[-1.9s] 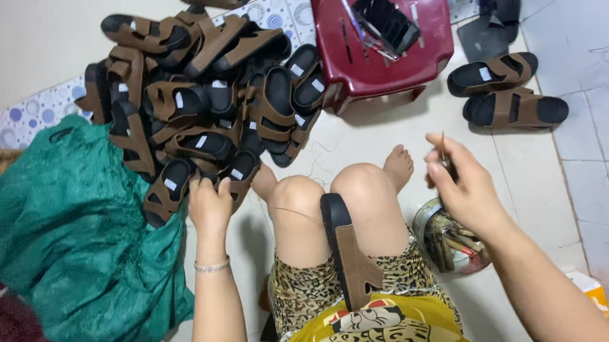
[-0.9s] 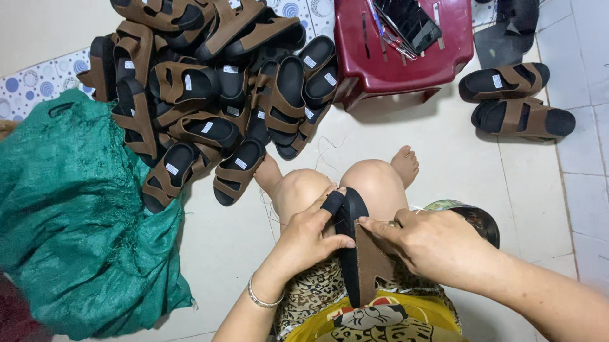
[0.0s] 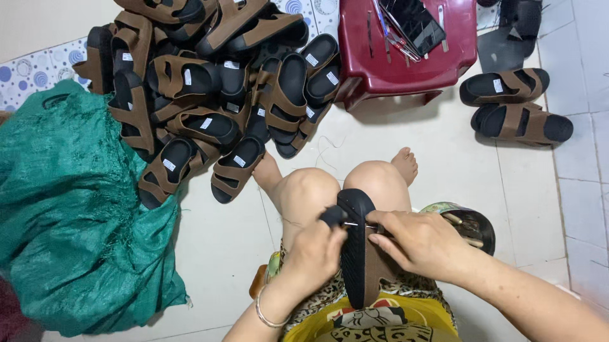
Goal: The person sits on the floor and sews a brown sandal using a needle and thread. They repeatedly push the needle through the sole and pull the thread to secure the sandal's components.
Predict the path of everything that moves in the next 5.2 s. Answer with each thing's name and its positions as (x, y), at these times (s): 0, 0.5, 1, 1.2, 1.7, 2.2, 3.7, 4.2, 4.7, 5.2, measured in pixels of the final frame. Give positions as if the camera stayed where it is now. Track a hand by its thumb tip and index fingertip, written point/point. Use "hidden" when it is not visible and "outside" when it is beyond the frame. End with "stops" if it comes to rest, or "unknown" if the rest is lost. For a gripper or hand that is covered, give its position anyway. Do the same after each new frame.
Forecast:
brown sandal with black sole: (360, 247) (362, 247) (368, 255) (368, 253) (369, 254) (369, 253) (363, 254) (360, 247) (353, 245) (347, 231)
wooden-handled sewing awl: (375, 227) (437, 235) (408, 222) (406, 227) (416, 237) (407, 238) (401, 237) (402, 230) (389, 229) (466, 208)
brown sewing thread: hidden (383, 222) (392, 207) (379, 220) (377, 222) (378, 221) (369, 227) (347, 198) (342, 200) (320, 196)
left hand: (340, 232)/(333, 237) (328, 236)/(325, 218) (373, 229)/(346, 239) (368, 228)/(340, 240) (365, 215)/(344, 229) (363, 213)/(340, 229) (337, 233)/(349, 230) (332, 148)/(331, 151) (319, 121)/(325, 130) (253, 163)/(244, 160)
right hand: (374, 238)/(372, 217) (422, 249)/(406, 215) (390, 227)/(388, 232) (385, 227)/(382, 223) (399, 239)/(385, 212) (394, 243)/(381, 228) (386, 237)/(385, 239) (377, 232)/(374, 236) (369, 223)/(371, 234) (448, 182)/(437, 184)

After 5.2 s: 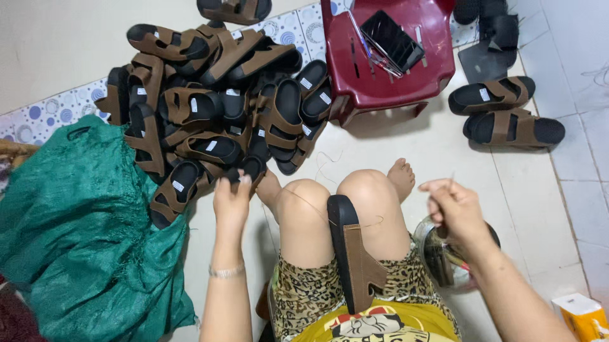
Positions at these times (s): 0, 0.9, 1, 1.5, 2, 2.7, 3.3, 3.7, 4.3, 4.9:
brown sandal with black sole: (354, 255) (354, 255) (354, 255) (354, 255) (357, 261) (349, 258) (348, 267) stops
wooden-handled sewing awl: (447, 209) (418, 166) (416, 162) (404, 144) (429, 241) hidden hidden hidden hidden hidden
red-handled thread snips: (384, 64) (376, 62) (380, 72) (395, 96) (416, 199) (354, 264) (343, 257) (366, 233) (369, 225) (346, 268)
brown sewing thread: (314, 208) hidden hidden hidden hidden (298, 211) (295, 211) (292, 242) (285, 228) hidden
left hand: (250, 179)/(243, 177) (301, 187)/(302, 181) (301, 186)/(302, 180) (300, 191)/(302, 184) (364, 242)/(336, 239) (329, 233)/(319, 239) (321, 232)/(322, 239) (326, 264)/(325, 276) (319, 236)/(312, 257) (309, 233)/(311, 247)
right hand: (429, 186)/(419, 189) (388, 85)/(387, 72) (390, 87)/(391, 81) (397, 104)/(388, 109) (416, 211)/(409, 178) (352, 247)/(355, 225) (349, 240)/(352, 228) (372, 215)/(359, 215) (371, 216)/(360, 214) (355, 248)/(353, 225)

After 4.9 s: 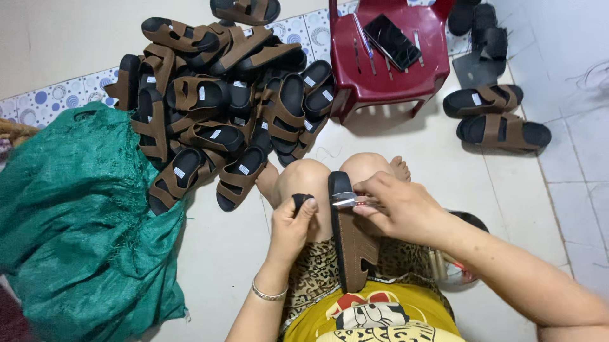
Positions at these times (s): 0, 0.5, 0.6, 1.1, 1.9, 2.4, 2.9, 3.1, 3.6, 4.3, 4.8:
brown sandal with black sole: (352, 234) (348, 232) (349, 232) (353, 216) (330, 207) (347, 193) (350, 192) stops
wooden-handled sewing awl: hidden (423, 167) (420, 158) (409, 133) (456, 196) (430, 226) (397, 251) (395, 252) (396, 254) (384, 243) (398, 246)
red-handled thread snips: (354, 201) (351, 184) (350, 181) (391, 93) (389, 65) stops
left hand: (313, 198)/(315, 213) (300, 188)/(309, 208) (283, 181)/(293, 198) (362, 175)/(337, 168) (319, 173)/(298, 172) (363, 264)/(344, 260) (355, 262)/(344, 217) (356, 262)/(346, 216) (365, 260)/(349, 216) (346, 257)/(330, 265) (357, 278)/(356, 276)
right hand: (357, 210)/(356, 190) (358, 190)/(356, 186) (356, 181)/(358, 173) (387, 97)/(393, 98) (451, 161)/(446, 159) (420, 194)/(409, 180) (395, 265)/(374, 244) (393, 265)/(372, 246) (403, 271)/(374, 247) (375, 252)/(369, 231) (423, 214)/(427, 239)

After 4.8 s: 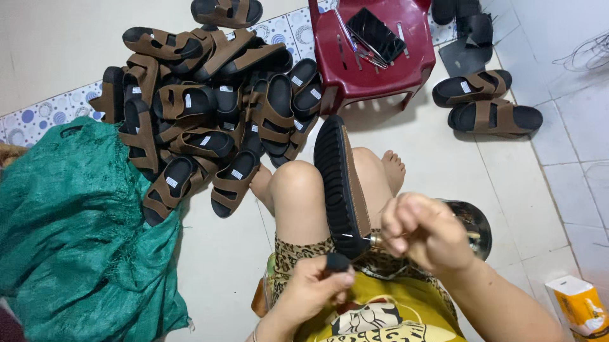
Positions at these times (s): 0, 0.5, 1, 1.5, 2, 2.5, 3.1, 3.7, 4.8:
wooden-handled sewing awl: (385, 239) (374, 231) (361, 230) (368, 232) (386, 231) (393, 230) (441, 232) (442, 246) (550, 290)
brown sewing thread: hidden hidden hidden hidden (354, 234) (358, 232) (375, 228) (351, 234) (403, 243)
left hand: (348, 274)/(347, 272) (300, 257)/(300, 271) (309, 261)/(308, 263) (341, 245)/(333, 245) (335, 242)/(329, 234) (336, 234)/(332, 233) (331, 238)/(334, 224) (289, 246)/(275, 257) (270, 242)/(256, 265)
right hand: (408, 205)/(414, 230) (382, 212)/(382, 224) (354, 234)/(357, 244) (365, 239)/(361, 215) (387, 242)/(371, 211) (398, 242)/(372, 208) (444, 246)/(413, 221) (428, 232)/(426, 243) (505, 281)/(497, 275)

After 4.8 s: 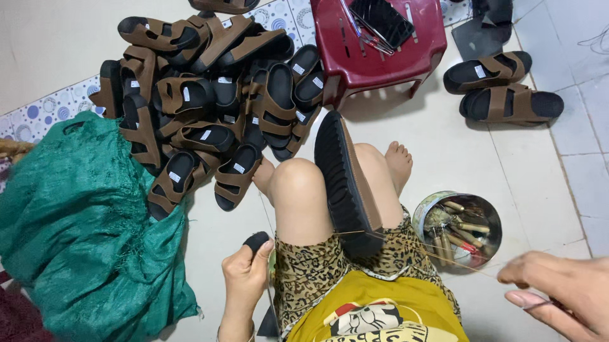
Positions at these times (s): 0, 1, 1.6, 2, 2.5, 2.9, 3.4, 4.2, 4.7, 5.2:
brown sandal with black sole: (346, 184) (346, 184) (346, 184) (342, 180) (340, 194) (337, 193) stops
wooden-handled sewing awl: (559, 304) hidden (539, 233) outside (441, 228) (387, 241) (388, 243) (364, 238) (409, 243) (413, 231)
brown sewing thread: (404, 246) (344, 227) (331, 236) (453, 220) (286, 241) (286, 241) (286, 241) (339, 244) (371, 241) (310, 246)
left hand: (268, 245)/(254, 268) (149, 214)/(153, 240) (257, 226)/(247, 227) (377, 249)/(345, 218) (356, 266)/(331, 210) (354, 264)/(332, 212) (361, 259)/(334, 213) (332, 257)/(326, 251) (336, 247)/(334, 246) (364, 262)/(365, 274)
right hand: (510, 292)/(502, 284) outside (550, 180)/(559, 203) outside (435, 237)/(417, 212) (384, 256)/(360, 241) (397, 259)/(363, 241) (363, 245)/(363, 236) (421, 250)/(391, 228) (395, 221)/(401, 242)

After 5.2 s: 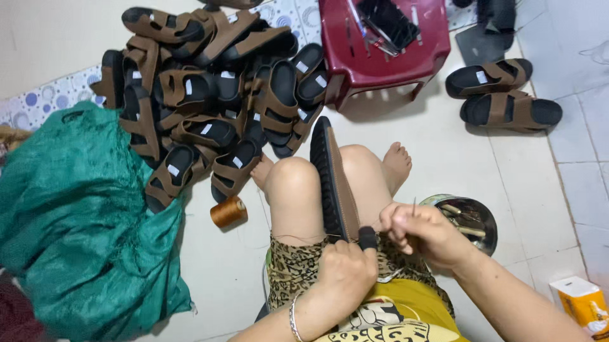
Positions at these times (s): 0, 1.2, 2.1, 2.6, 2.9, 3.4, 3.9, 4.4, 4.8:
wooden-handled sewing awl: (413, 228) (374, 259) (397, 288) (390, 206) (447, 181) (380, 233) (389, 232) (388, 268) (387, 232)
brown sewing thread: (309, 239) (313, 241) (314, 213) (298, 220) (304, 231) (376, 211) (379, 208) (374, 243) (381, 209)
left hand: (361, 257)/(362, 270) (349, 280)/(346, 287) (259, 177)/(262, 175) (233, 177)/(244, 176) (223, 197)/(221, 200) (349, 260)/(328, 206) (368, 267)/(326, 213) (365, 255)/(326, 211) (352, 243)/(334, 250)
right hand: (395, 218)/(400, 238) (354, 258)/(339, 252) (382, 286)/(389, 294) (376, 193)/(378, 224) (429, 178)/(429, 160) (380, 245)/(358, 226) (373, 238)/(379, 246) (374, 268)/(383, 282) (370, 234)/(376, 247)

